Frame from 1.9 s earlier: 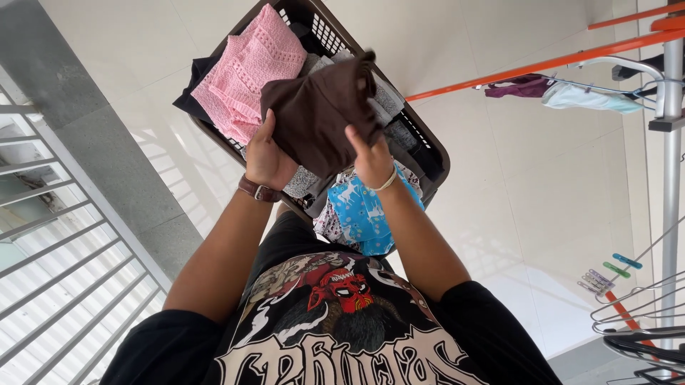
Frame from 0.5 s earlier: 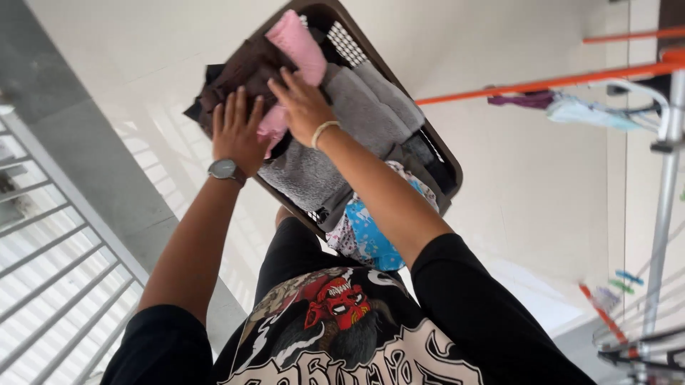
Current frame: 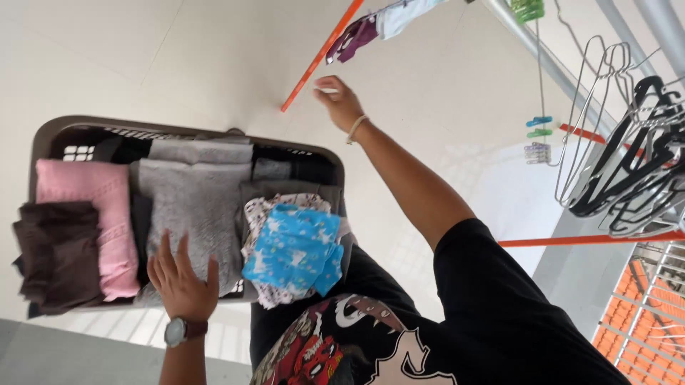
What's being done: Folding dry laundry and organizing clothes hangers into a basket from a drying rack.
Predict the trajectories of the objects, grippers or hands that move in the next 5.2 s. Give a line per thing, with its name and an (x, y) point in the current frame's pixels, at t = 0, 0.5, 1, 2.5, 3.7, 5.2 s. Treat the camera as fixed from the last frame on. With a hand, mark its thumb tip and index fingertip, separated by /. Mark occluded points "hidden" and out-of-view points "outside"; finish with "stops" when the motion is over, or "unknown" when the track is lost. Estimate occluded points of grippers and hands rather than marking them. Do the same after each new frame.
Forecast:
blue wire hanger: (383, 11) outside (440, 7) (545, 232) (471, 212) (479, 211)
pale mint underwear: (407, 15) (407, 15) (399, 23) (470, 240) (416, 229) (428, 228)
maroon lace bra: (352, 40) (352, 40) (361, 85) hidden (413, 284) (446, 289)
lavender clothespin: hidden hidden hidden (511, 263) (504, 102) (572, 75)
left hand: (212, 252)/(185, 232) (312, 245)/(301, 234) (335, 240)/(324, 228) (461, 263)/(457, 254) (430, 262)/(424, 256) (446, 262)/(436, 257)
right hand: (314, 88)/(315, 82) outside (457, 4)/(433, 19) (495, 267)/(489, 255) (488, 95)/(482, 101) (574, 66)/(550, 62)

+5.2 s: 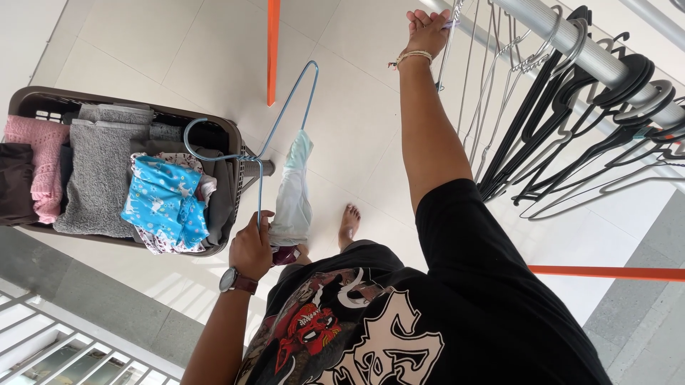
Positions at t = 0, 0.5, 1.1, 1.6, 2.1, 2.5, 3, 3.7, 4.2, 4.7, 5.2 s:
blue wire hanger: (270, 160) (245, 145) (228, 132) (128, 159) (138, 176) stops
pale mint underwear: (292, 195) (286, 173) (274, 158) (202, 219) (190, 196) (186, 206) (228, 236) (221, 185) (246, 188) (265, 195) (258, 189)
maroon lace bra: (285, 255) (293, 239) (269, 236) (220, 222) (228, 229) stops
lavender clothespin: (447, 25) (431, 29) (407, 35) stops
left hand: (265, 219)/(271, 218) (262, 205)/(275, 200) (228, 204)/(244, 195) (156, 215)/(166, 210) (225, 226)/(204, 214) (142, 224)/(151, 216) (171, 251)/(176, 249) (173, 219)/(168, 190) (188, 210)/(195, 182) (202, 210)/(224, 215) (198, 203)/(218, 212)
right hand: (450, 14)/(432, 16) (309, 128)/(312, 126) (325, 159)/(328, 149) (241, 207)/(251, 190) (169, 193)/(170, 165) (222, 184)/(194, 157) (253, 209)/(265, 207) (286, 178)/(271, 151) (308, 192)/(295, 167) (328, 175)/(324, 151) (299, 171)/(322, 149)

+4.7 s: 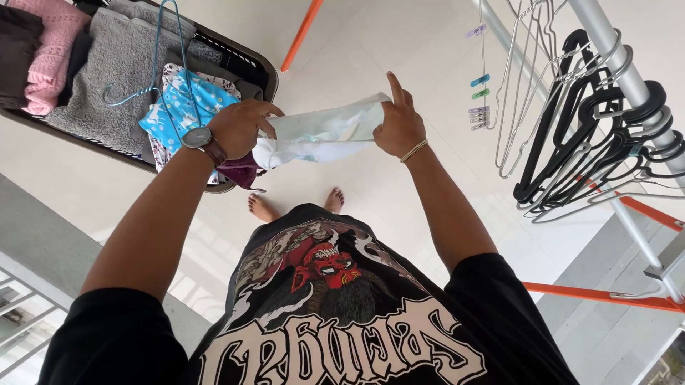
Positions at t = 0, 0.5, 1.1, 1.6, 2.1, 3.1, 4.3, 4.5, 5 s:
pale mint underwear: (321, 130) (319, 123) (317, 123) (235, 121) (79, 75) (115, 87) (86, 85) (67, 48) outside
left hand: (260, 128)/(277, 139) (256, 120)/(269, 136) (231, 110)/(235, 112) (155, 142)/(147, 130) (62, 112)/(44, 83) (85, 118)/(69, 120) (81, 105)/(66, 88) (55, 87)/(50, 83) (69, 121)/(74, 116)
right hand: (383, 128)/(383, 105) (367, 114)/(385, 102) (387, 120)/(384, 107) (326, 78)/(319, 74) (119, 54)/(103, 28) (152, 50)/(161, 36) (109, 94)/(119, 88) (89, 50)/(91, 39) (92, 13)/(88, 12)

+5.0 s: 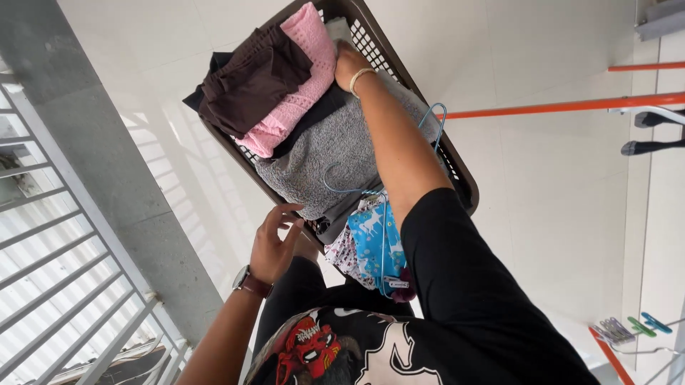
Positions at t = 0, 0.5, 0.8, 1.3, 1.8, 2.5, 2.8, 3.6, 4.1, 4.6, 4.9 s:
blue wire hanger: (390, 201) (390, 201) (397, 203) (432, 200) (521, 236) (567, 261) (570, 243) (594, 239) (601, 240) (612, 287) (571, 313)
pale mint underwear: (338, 32) hidden hidden hidden (356, 59) stops
maroon lace bra: (404, 287) (404, 287) (404, 287) (399, 294) (428, 302) (461, 299) (461, 288) (472, 285) (473, 284) (475, 298) (453, 287)
pale pink clothespin: (398, 283) (398, 283) (398, 283) (431, 288) (468, 293) (594, 285) outside (678, 320) (674, 324) (666, 318) (666, 318)
left hand: (301, 222)/(302, 211) (361, 241)/(357, 228) (381, 250)/(371, 236) (409, 253)/(412, 250) (458, 296)/(458, 292) (485, 291)/(504, 298) (491, 281)/(498, 282) (499, 283)/(514, 287) (500, 281)/(515, 285) (516, 293)/(522, 300) (485, 269)/(497, 268)
right hand: (340, 63)/(333, 53) (429, 219)/(438, 224) (401, 270)/(406, 262) (411, 300)/(410, 292) (472, 306)/(467, 297) (605, 295)/(616, 289) outside (672, 324)/(678, 324) (660, 324)/outside (556, 265)/(623, 255) (569, 303)/(559, 303)

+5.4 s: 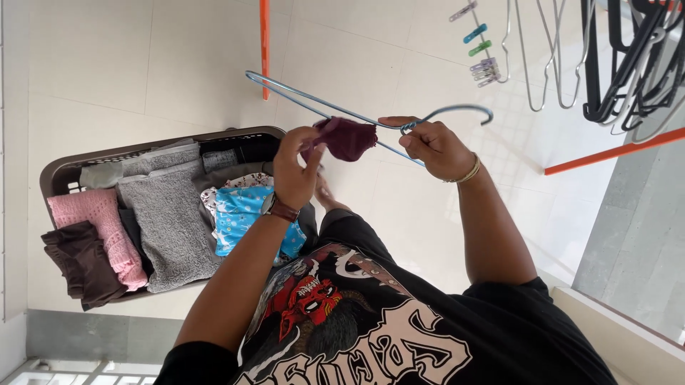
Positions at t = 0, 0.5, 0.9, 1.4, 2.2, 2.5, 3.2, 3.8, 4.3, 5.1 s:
blue wire hanger: (380, 130) (376, 113) (376, 125) (410, 6) (444, 10) outside stops
maroon lace bra: (345, 138) (357, 155) (203, 185) (213, 215) (245, 208) (261, 205) (182, 159) (181, 181) (178, 188) (219, 203)
left hand: (318, 144)/(313, 133) (351, 140)/(358, 142) (157, 209)/(162, 183) (178, 204)/(179, 197) (222, 206)/(223, 194) (240, 226)/(254, 216) (102, 222)/(103, 244) (152, 238)/(177, 235) (131, 236)/(140, 219) (199, 247)/(190, 218)
right hand: (403, 139)/(384, 125) (404, 114)/(394, 111) (398, 124)/(391, 125) (404, 29)/outside outside (355, 86)/(365, 59) (239, 166)/(258, 186) (205, 219)/(206, 193) (201, 211)/(204, 203) (207, 212)/(194, 218)

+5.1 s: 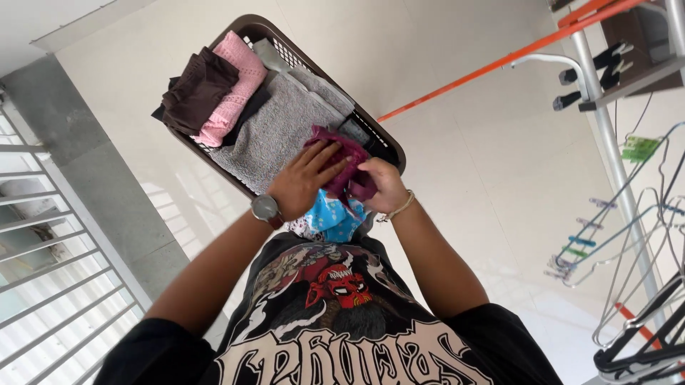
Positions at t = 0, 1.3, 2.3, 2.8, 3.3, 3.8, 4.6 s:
maroon lace bra: (342, 163) (273, 56) (273, 56) (273, 56) (273, 56) hidden hidden
left hand: (322, 178)/(347, 158) (224, 237)/(234, 219) outside outside outside outside outside
right hand: (354, 165)/(338, 158) (270, 162)/(270, 148) (100, 87)/(103, 69) outside outside outside (606, 65)/(626, 86)

